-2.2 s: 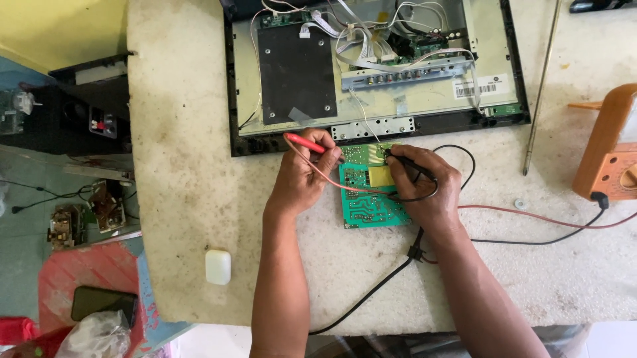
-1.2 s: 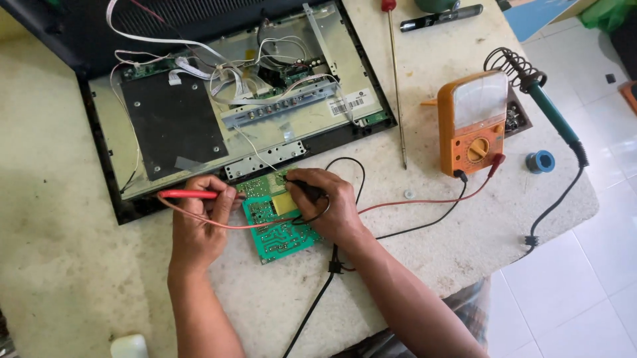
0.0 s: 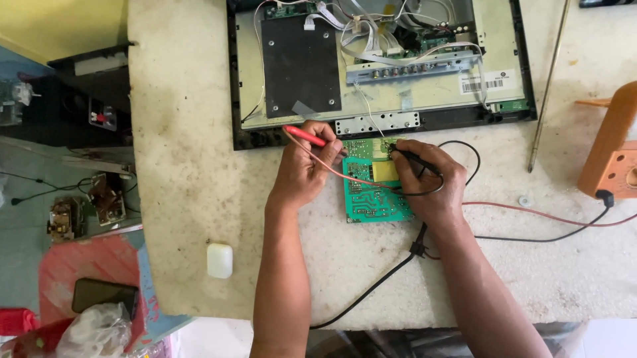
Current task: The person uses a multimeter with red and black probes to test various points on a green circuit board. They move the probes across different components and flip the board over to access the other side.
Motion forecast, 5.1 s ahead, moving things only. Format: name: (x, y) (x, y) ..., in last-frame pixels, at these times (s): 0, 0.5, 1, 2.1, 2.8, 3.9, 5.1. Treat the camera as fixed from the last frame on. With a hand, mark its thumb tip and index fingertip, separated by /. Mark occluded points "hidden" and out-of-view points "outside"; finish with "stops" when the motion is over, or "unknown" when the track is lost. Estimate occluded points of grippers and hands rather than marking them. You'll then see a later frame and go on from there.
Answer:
red multimeter probe: (312, 138) (311, 139) (305, 140) (311, 141) (314, 146) (324, 147) (318, 146)
left hand: (338, 142)/(333, 139) (338, 142)/(333, 139) (335, 146)/(331, 140) (339, 146)/(334, 143) (347, 148)/(341, 145) (354, 148)/(350, 145) (348, 147)/(343, 143)

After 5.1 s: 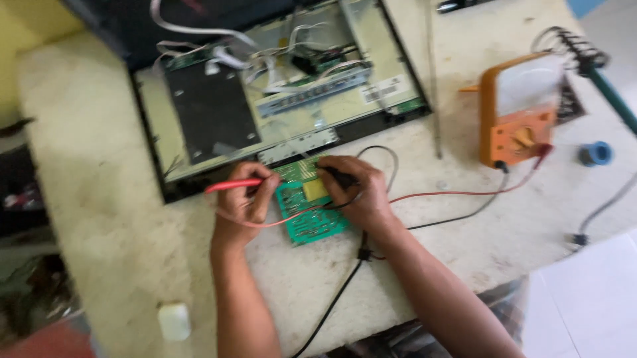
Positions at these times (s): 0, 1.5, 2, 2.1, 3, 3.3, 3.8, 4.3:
red multimeter probe: (242, 183) (243, 182) (241, 184) (243, 183) (245, 180) (244, 180) (244, 180) (226, 189)
black multimeter probe: (339, 176) (341, 176) (337, 176) (338, 176) (340, 169) (340, 168) (409, 138) (386, 164)
left hand: (271, 176)/(266, 174) (274, 177)/(271, 176) (276, 179)/(269, 177) (276, 178)/(268, 176) (276, 176)/(271, 174) (277, 175)/(272, 174) (276, 176)/(271, 175) (251, 188)/(259, 185)
right hand: (321, 173)/(320, 167) (324, 171)/(321, 165) (319, 171)/(317, 163) (320, 172)/(316, 164) (319, 168)/(323, 161) (319, 168)/(323, 161) (393, 134)/(399, 130) (365, 167)/(353, 161)

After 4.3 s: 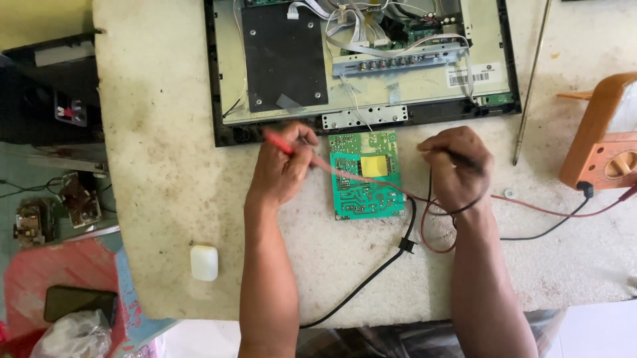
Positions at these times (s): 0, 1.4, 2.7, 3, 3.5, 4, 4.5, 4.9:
red multimeter probe: (285, 145) (293, 173) (310, 173) stops
green circuit board: (365, 175) (391, 157) stops
left hand: (311, 150)/(318, 148) (325, 141)/(334, 133) (347, 152)/(361, 131) (351, 151)/(363, 130) (347, 150)/(362, 131) (348, 151)/(362, 131) (346, 152)/(360, 133) (343, 154)/(356, 133)
right hand: (431, 155)/(422, 146) (407, 120)/(359, 143) (411, 124)/(368, 128) (411, 125)/(370, 124) (411, 131)/(375, 123) (413, 136)/(382, 120) (412, 144)/(387, 122) (408, 150)/(387, 124)

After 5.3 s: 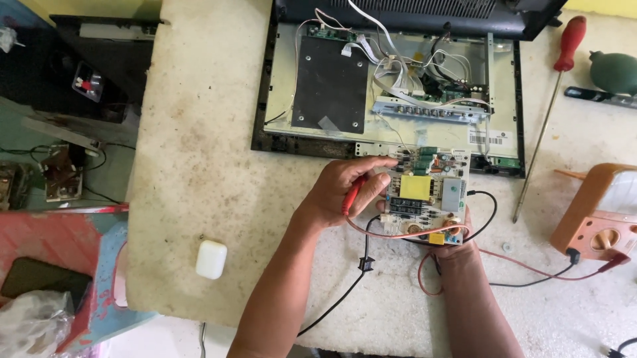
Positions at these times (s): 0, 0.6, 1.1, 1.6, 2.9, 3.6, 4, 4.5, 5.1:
red multimeter probe: (352, 195) (341, 194) (338, 178) (317, 170) (346, 176) stops
black multimeter probe: hidden hidden (438, 202) (426, 196) (421, 189) (422, 195) (421, 193) (416, 192) (421, 191)
green circuit board: (426, 194) (413, 206) (381, 206) (376, 206) (371, 209) stops
left hand: (388, 183)/(397, 167) (385, 178)/(403, 159) (375, 182)/(349, 192) (351, 168)/(350, 172) (369, 175)/(373, 167) (373, 176)/(379, 171) stops
right hand: (434, 194)/(422, 165) (427, 199)/(426, 168) (399, 200)/(424, 171) (393, 199)/(409, 173) (408, 187)/(413, 179) (401, 189)/(404, 183) (399, 188)/(403, 182) (399, 189)/(402, 183) (405, 189)/(407, 182)

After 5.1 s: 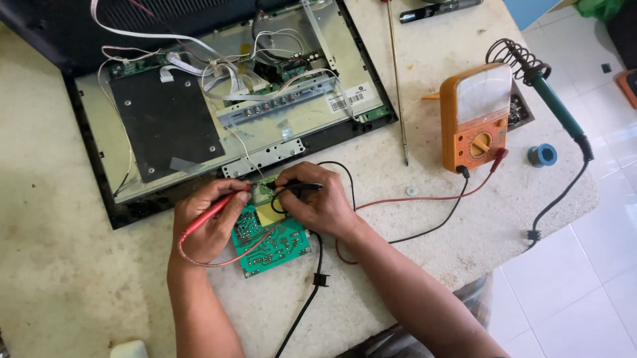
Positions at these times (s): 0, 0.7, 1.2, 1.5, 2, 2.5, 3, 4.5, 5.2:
left hand: (244, 195)/(245, 188) (237, 200)/(240, 193) (237, 199)/(240, 193) (237, 198)/(240, 192) (239, 201)/(240, 195) (238, 201)/(240, 193) (235, 203)/(238, 197) (242, 199)/(245, 192) (238, 205)/(240, 200)

